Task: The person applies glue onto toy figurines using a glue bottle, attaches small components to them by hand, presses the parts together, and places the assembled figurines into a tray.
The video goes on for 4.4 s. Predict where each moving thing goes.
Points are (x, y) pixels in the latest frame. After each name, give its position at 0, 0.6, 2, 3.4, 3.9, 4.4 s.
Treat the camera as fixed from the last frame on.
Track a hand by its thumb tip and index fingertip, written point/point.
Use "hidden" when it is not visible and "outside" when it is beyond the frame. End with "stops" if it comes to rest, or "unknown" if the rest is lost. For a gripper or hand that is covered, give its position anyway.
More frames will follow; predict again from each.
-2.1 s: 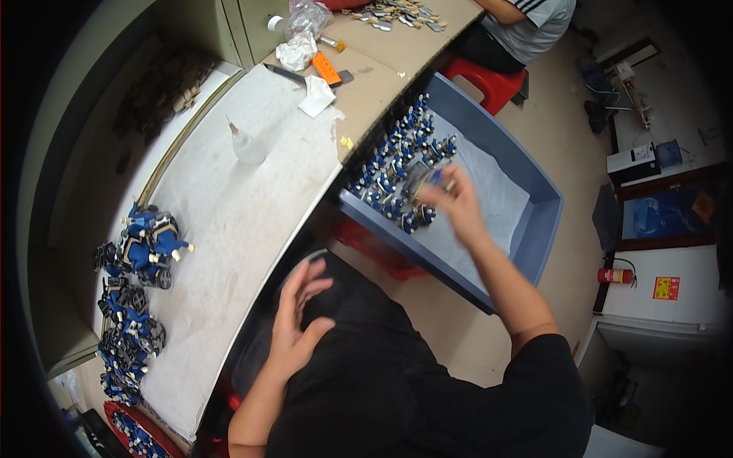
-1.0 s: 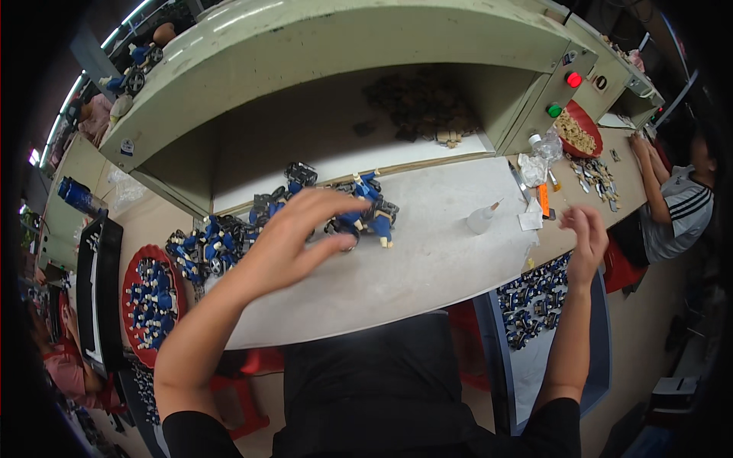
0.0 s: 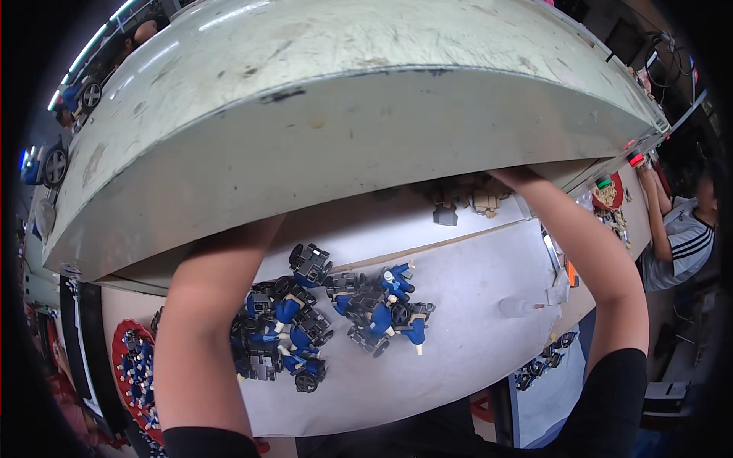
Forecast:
blue wheelchair figurine: (309, 263) (309, 263) (318, 262) (402, 408) (390, 405) (379, 380)
pile of gray and tan parts: (464, 196) (449, 206) (383, 192) (383, 192) (383, 192) hidden
left hand: (330, 202)/(329, 180) (430, 233)/(443, 186) (321, 258)/(331, 213) (384, 409)/(382, 365) (392, 423)/(387, 387) (378, 397)/(372, 377)
right hand: (471, 152)/(474, 127) (478, 201)/(481, 164) (591, 320)/(580, 305) (411, 425)/(407, 409) (410, 416)/(404, 401) (516, 301)/(537, 277)

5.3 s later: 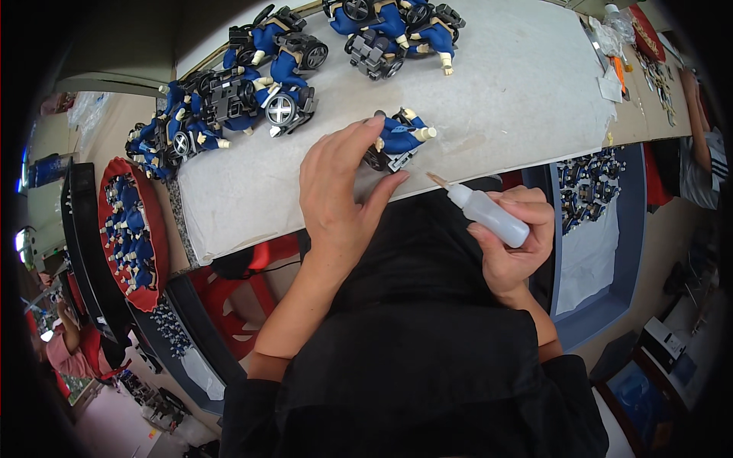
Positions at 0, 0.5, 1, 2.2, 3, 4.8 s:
translucent glue bottle: (490, 214) (477, 213) stops
right hand: (461, 229)/(505, 204) (448, 226)/(488, 204) (446, 226)/(487, 205) (449, 225)/(493, 203) (443, 231)/(483, 209) (448, 227)/(487, 207)

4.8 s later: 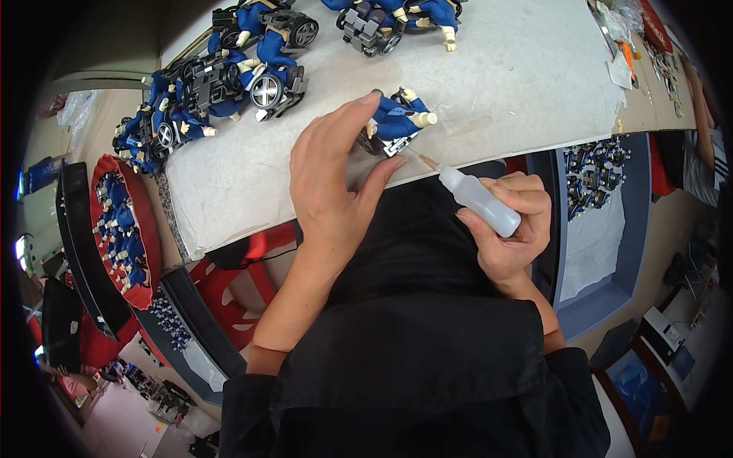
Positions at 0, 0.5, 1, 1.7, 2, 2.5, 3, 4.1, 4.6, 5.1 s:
translucent glue bottle: (482, 203) (483, 200) (496, 203) (592, 54) stops
gray and tan backrest piece: hidden hidden hidden hidden hidden hidden (422, 147) (404, 149) stops
right hand: (452, 214)/(493, 193) (450, 211)/(496, 190) (463, 215)/(510, 194) (600, 69)/(632, 60) outside unknown

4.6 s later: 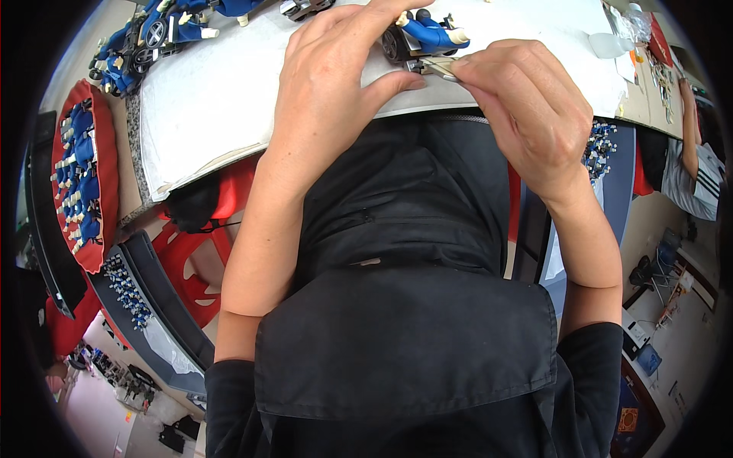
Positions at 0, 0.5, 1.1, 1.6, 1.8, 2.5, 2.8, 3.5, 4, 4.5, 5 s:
blue wheelchair figurine: (421, 40) (417, 46) (419, 47) (390, 38) (430, 47) (485, 151) (448, 125) (474, 114) (469, 164) (468, 190) (448, 275)
gray and tan backrest piece: (443, 69) (436, 69) (431, 66) (447, 88) (454, 96) (476, 128) (441, 111) (473, 96) (484, 159) (484, 184) (468, 270)
left hand: (413, 75)/(424, 0) (418, 73)/(422, 15) (407, 77)/(412, 30) (394, 66)/(393, 21) (440, 88)/(433, 32) (478, 151)/(477, 92) (434, 134)/(454, 88) (416, 86)/(483, 68) (448, 196)/(471, 129) (454, 174)/(467, 154) (430, 306)/(464, 252)
right hand: (470, 76)/(463, 63) (463, 72)/(462, 61) (477, 73)/(464, 63) (441, 69)/(426, 43) (460, 124)/(493, 39) (463, 162)/(508, 98) (426, 149)/(455, 70) (433, 135)/(489, 57) (502, 183)/(505, 109) (484, 172)/(453, 182) (452, 295)/(462, 265)

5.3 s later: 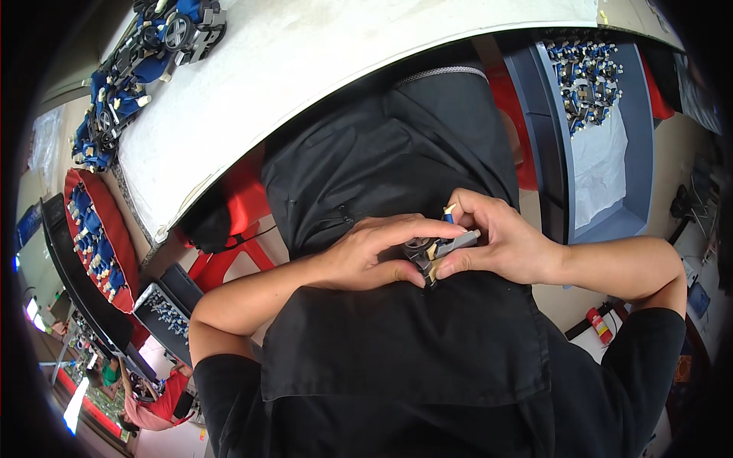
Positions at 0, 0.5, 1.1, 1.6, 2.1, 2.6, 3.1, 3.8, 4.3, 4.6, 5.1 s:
blue wheelchair figurine: (433, 250) (430, 257) (424, 263) (438, 216) (444, 213) (436, 207) (419, 211) (425, 220) (422, 218) (390, 154) (397, 133)
gray and tan backrest piece: (454, 244) (451, 252) (455, 228) (458, 207) (460, 204) (452, 195) (438, 195) (444, 209) (442, 207) (397, 143) (392, 120)
left hand: (420, 290)/(453, 230) (419, 292)/(458, 241) (410, 289)/(443, 249) (434, 258)/(457, 193) (437, 255)/(463, 188) (433, 239)/(450, 181) (416, 235)/(436, 178) (419, 249)/(443, 193) (422, 254)/(438, 189) (357, 201)/(372, 106) (338, 142)/(382, 77)
right hand: (440, 272)/(450, 235) (436, 280)/(451, 241) (431, 286)/(436, 239) (444, 234)/(453, 194) (446, 229)/(454, 193) (439, 219)/(443, 188) (422, 223)/(425, 197) (426, 237)/(430, 208) (427, 236)/(436, 207) (415, 229)/(434, 89) (411, 174)/(407, 79)

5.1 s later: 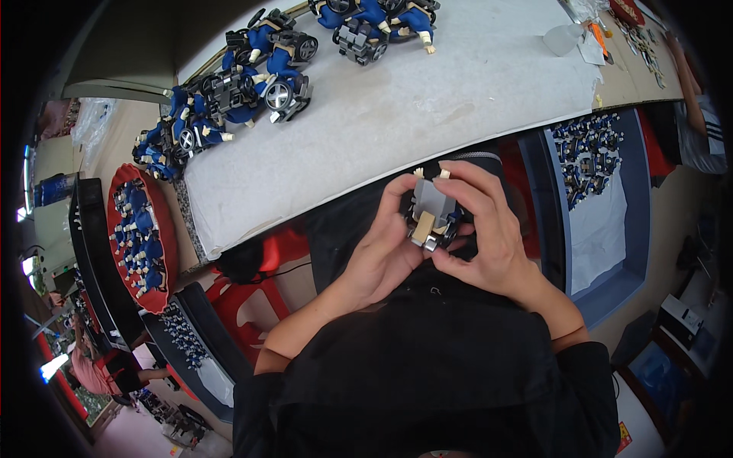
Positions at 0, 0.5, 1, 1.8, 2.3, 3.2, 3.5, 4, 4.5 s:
blue wheelchair figurine: (432, 212) (437, 214) (442, 221) (442, 229) (437, 232) (435, 245) (434, 259) (437, 261) (450, 286)
gray and tan backrest piece: (429, 203) (437, 204) (439, 209) (440, 219) (459, 226) (452, 235) (448, 248) (450, 251) (463, 285)
left hand: (396, 215)/(424, 168) (431, 214)/(419, 171) (441, 220)/(430, 165) (441, 235)/(429, 173) (436, 276)/(434, 174) (433, 280)/(450, 219) (430, 286)/(442, 234) (432, 288)/(444, 236) (428, 317)/(465, 273)
right hand: (437, 241)/(444, 178) (433, 233)/(444, 183) (431, 256)/(440, 188) (426, 266)/(441, 197) (465, 243)/(464, 183) (437, 259)/(444, 242) (431, 268)/(441, 256) (437, 273)/(446, 259) (448, 306)/(464, 275)

